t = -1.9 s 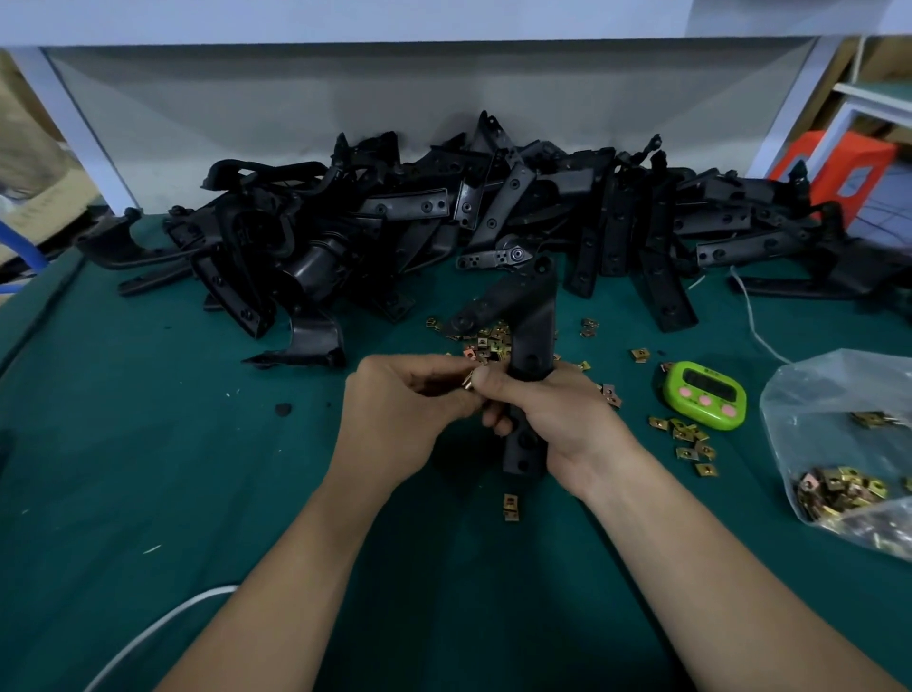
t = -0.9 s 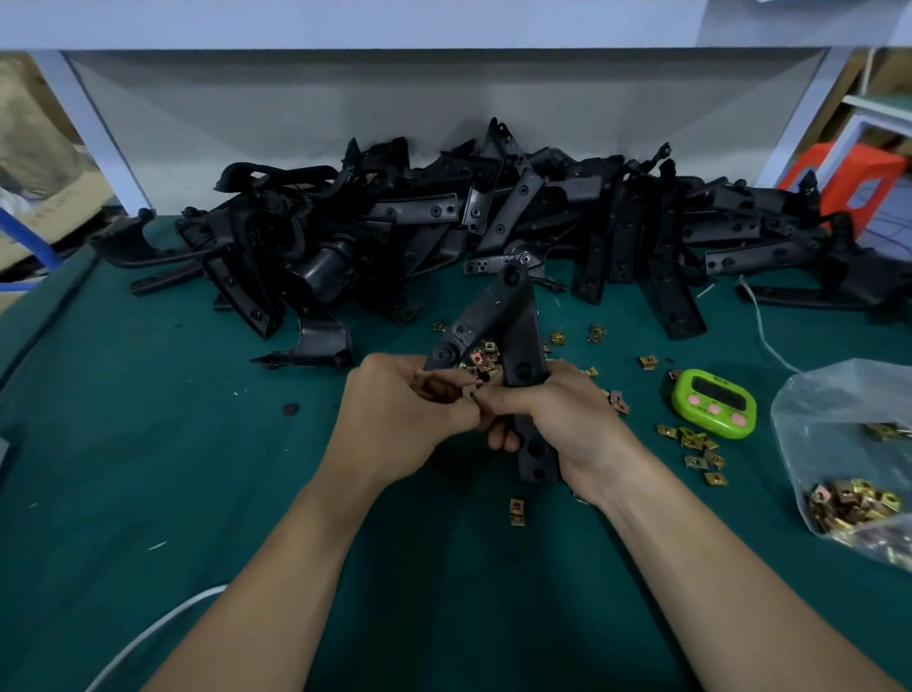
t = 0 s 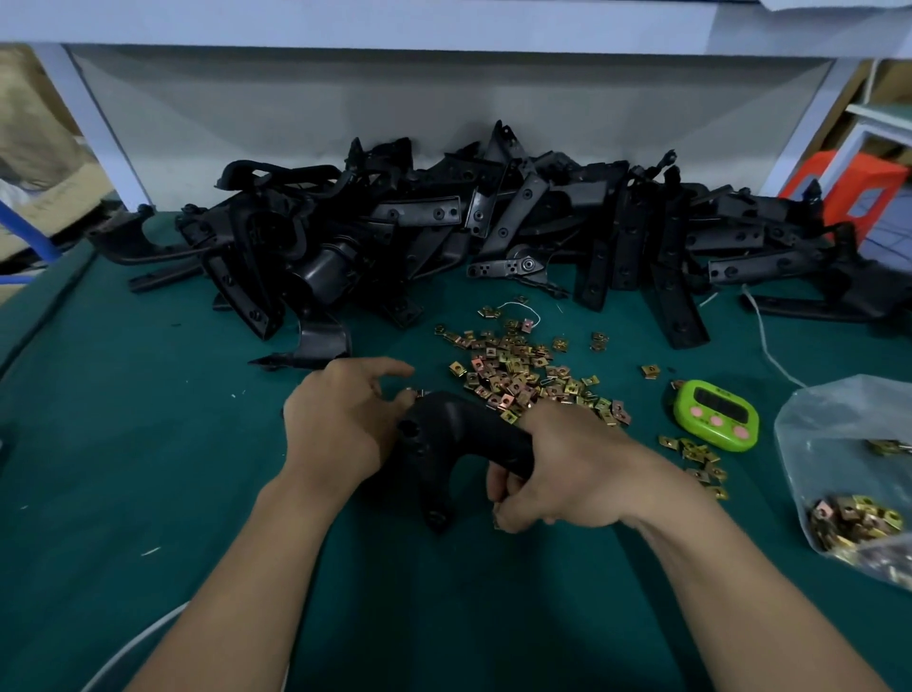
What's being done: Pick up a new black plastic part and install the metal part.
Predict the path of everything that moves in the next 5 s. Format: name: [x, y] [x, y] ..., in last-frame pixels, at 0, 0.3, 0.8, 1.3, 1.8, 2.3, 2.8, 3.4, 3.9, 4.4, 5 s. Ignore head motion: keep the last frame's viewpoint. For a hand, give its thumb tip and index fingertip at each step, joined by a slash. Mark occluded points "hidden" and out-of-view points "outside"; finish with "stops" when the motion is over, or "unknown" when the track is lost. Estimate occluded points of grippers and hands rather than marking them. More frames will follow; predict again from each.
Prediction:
black angled plastic bracket: [473, 428] [499, 383] [544, 361] [542, 351] [544, 351] [532, 383] [532, 385] [519, 405] [524, 405] [513, 410] [506, 410]
brass clip nut: [497, 519] [498, 476] [499, 403] [485, 388] [484, 399] [427, 352] [447, 374] [472, 390] [475, 397] [486, 404] [512, 382]
left hand: [413, 379]/[414, 361] [419, 391]/[435, 390] [507, 419]/[508, 391] [476, 387]/[484, 375] [473, 399]/[485, 402] [415, 353]/[439, 352] [445, 384]/[451, 356] [467, 390]/[480, 375] [477, 403]/[480, 380] [484, 404]/[486, 384] [491, 401]/[491, 356]
right hand: [503, 530]/[504, 503] [507, 468]/[516, 461] [503, 411]/[502, 404] [487, 402]/[493, 394] [493, 405]/[498, 403] [509, 413]/[531, 448] [521, 419]/[572, 432] [520, 438]/[523, 424] [521, 443]/[537, 436] [521, 441]/[535, 432] [518, 439]/[523, 429]

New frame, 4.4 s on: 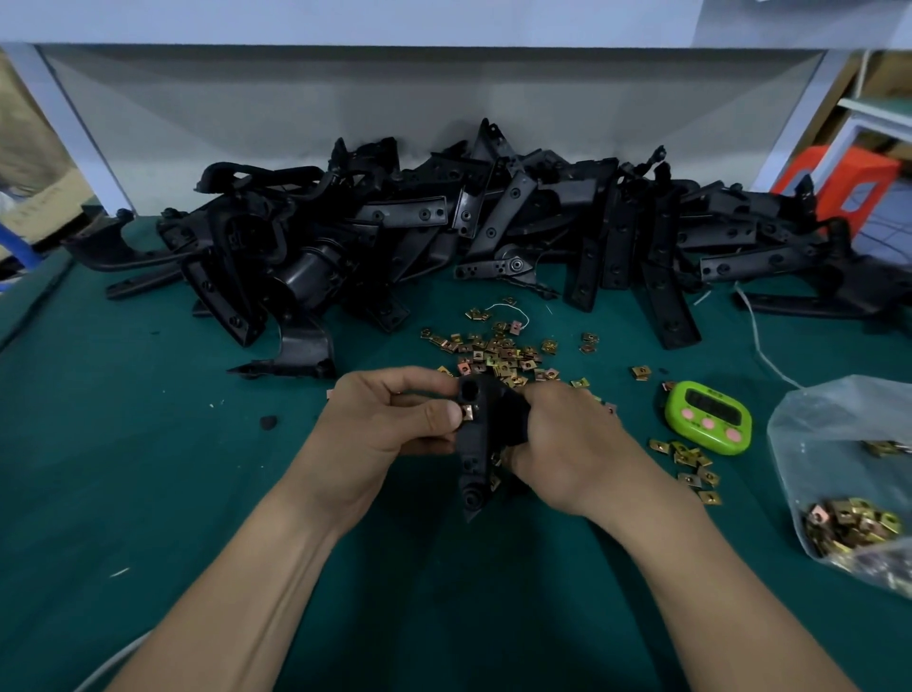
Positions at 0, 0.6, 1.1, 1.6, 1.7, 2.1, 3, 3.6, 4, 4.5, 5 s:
black angled plastic bracket: [497, 417] [491, 417] [538, 393] [533, 396] [533, 397] [532, 398] [560, 384] [553, 397] [553, 396] [546, 408] [544, 411]
brass clip nut: [467, 412] [496, 388] [513, 373] [507, 379] [507, 380] [505, 381] [549, 332] [525, 387] [528, 377] [521, 394] [518, 400]
brass clip nut: hidden hidden hidden hidden hidden hidden [479, 392] [504, 429] [505, 425] [506, 444] [506, 453]
left hand: [464, 413]/[468, 391] [474, 408]/[474, 361] [501, 496]/[505, 482] [446, 417]/[464, 427] [453, 413]/[466, 420] [458, 401]/[444, 347] [467, 397]/[475, 391] [501, 427]/[511, 413] [502, 428]/[509, 414] [501, 456]/[504, 444] [498, 465]/[505, 456]
right hand: [508, 447]/[522, 438] [505, 445]/[510, 435] [535, 427]/[539, 417] [529, 430]/[532, 417] [528, 431]/[531, 416] [522, 429]/[531, 421] [498, 405]/[513, 421] [549, 429]/[558, 425] [555, 431]/[554, 428] [555, 438]/[552, 428] [552, 442]/[551, 429]

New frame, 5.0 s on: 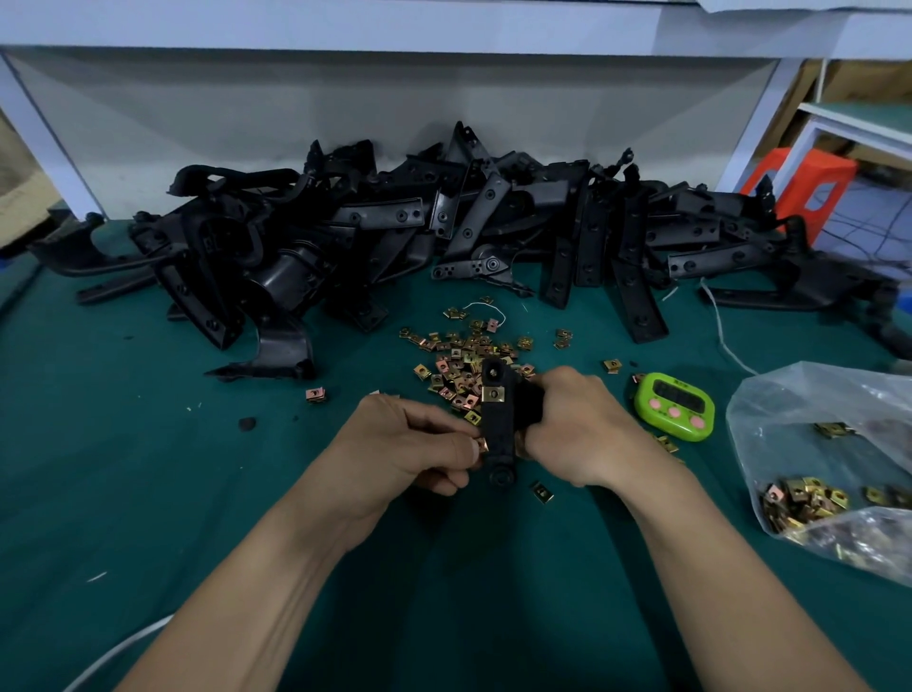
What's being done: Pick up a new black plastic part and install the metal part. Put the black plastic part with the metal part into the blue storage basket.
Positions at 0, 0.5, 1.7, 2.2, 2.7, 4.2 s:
black angled plastic bracket: [519, 404] [513, 403] [504, 391] [634, 329] outside hidden
brass clip nut: [493, 394] [488, 395] [479, 382] [560, 257] outside hidden
left hand: [474, 457]/[481, 448] [481, 456]/[482, 415] [487, 428]/[498, 410] [552, 299]/[559, 287] outside [387, 381]/[388, 359]
right hand: [527, 434]/[526, 422] [532, 430]/[530, 419] [517, 420]/[526, 407] [650, 377]/[645, 358] outside [571, 300]/[610, 264]

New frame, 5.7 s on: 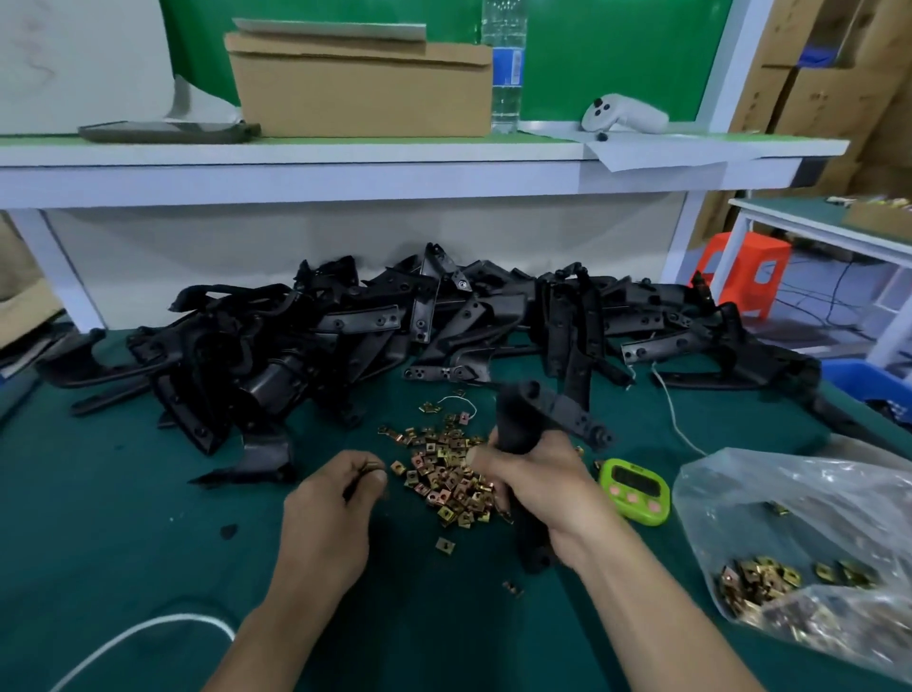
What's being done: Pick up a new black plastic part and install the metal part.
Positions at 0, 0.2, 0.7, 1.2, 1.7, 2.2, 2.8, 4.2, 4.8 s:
black angled plastic bracket: [519, 435] [492, 452] [458, 460] [474, 458] [491, 454] [473, 465] [472, 462] [471, 475] [480, 464]
brass clip nut: hidden hidden [421, 494] [422, 498] [435, 497] [433, 498] [434, 501] [439, 510] [442, 516]
left hand: [378, 473]/[387, 483] [385, 480]/[399, 483] [428, 506]/[429, 495] [421, 515]/[444, 483] [431, 507]/[436, 483] [436, 513]/[441, 482] [433, 513]/[438, 494] [434, 516]/[446, 504] [437, 513]/[447, 512]
right hand: [469, 461]/[489, 473] [472, 481]/[502, 498] [428, 498]/[440, 502] [431, 501]/[437, 514] [451, 499]/[450, 496] [443, 496]/[440, 480] [445, 511]/[446, 504] [450, 530]/[469, 522] [449, 529]/[459, 516]

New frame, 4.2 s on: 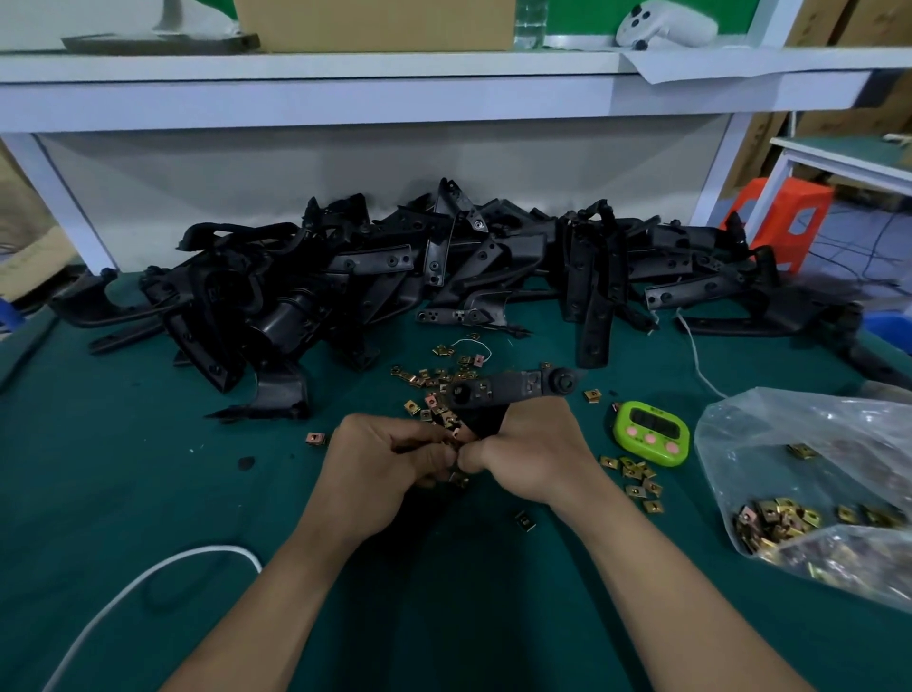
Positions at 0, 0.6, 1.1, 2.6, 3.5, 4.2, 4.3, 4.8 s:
black angled plastic bracket: [486, 412] [495, 401] [489, 411] [519, 404] [522, 400] [536, 406] [540, 405] [520, 413]
brass clip nut: [453, 445] [456, 451] [455, 439] [469, 446] [462, 482] hidden hidden hidden
left hand: [448, 451]/[461, 439] [451, 447]/[461, 447] [444, 441]/[461, 438] [467, 454]/[472, 440] [442, 455]/[460, 457] [431, 442]/[444, 419] [444, 446]/[455, 417] [476, 461]/[487, 439]
right hand: [465, 465]/[484, 457] [463, 463]/[473, 451] [447, 453]/[466, 449] [476, 460]/[485, 448] [479, 451]/[488, 452] [526, 422]/[538, 421] [514, 414]/[530, 411] [477, 444]/[487, 455]

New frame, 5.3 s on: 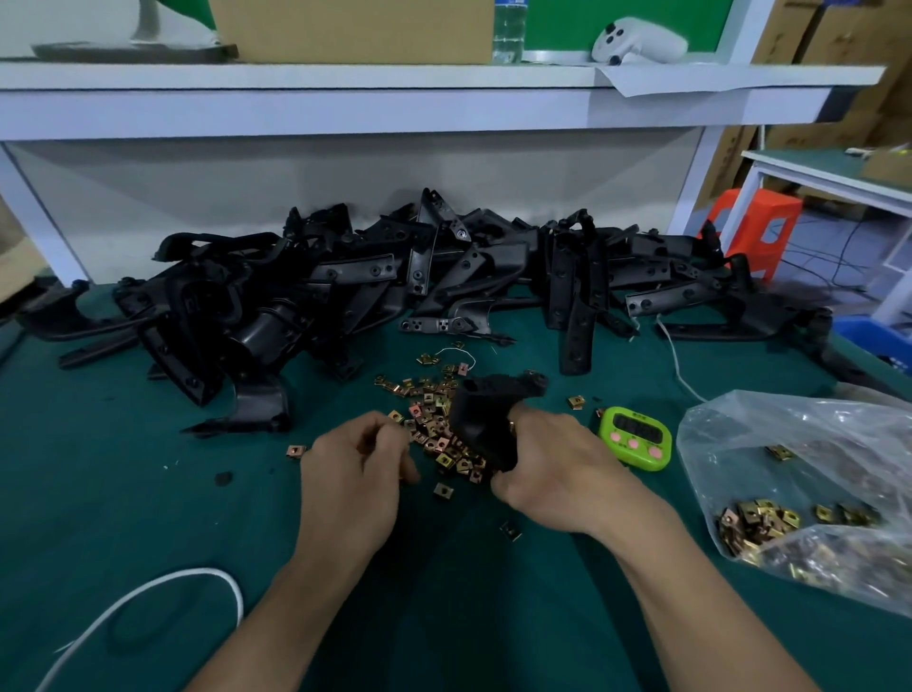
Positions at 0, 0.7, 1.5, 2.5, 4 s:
black angled plastic bracket: [487, 424] [464, 436] [458, 442] [451, 455] [444, 462]
left hand: [396, 430]/[411, 460] [422, 442]/[409, 407] [403, 426]/[412, 410] [397, 428]/[408, 413] [395, 403]/[406, 431]
right hand: [496, 473]/[502, 446] [474, 461]/[489, 461] [475, 466]/[466, 466] [481, 482]/[458, 480] [475, 487]/[457, 484]

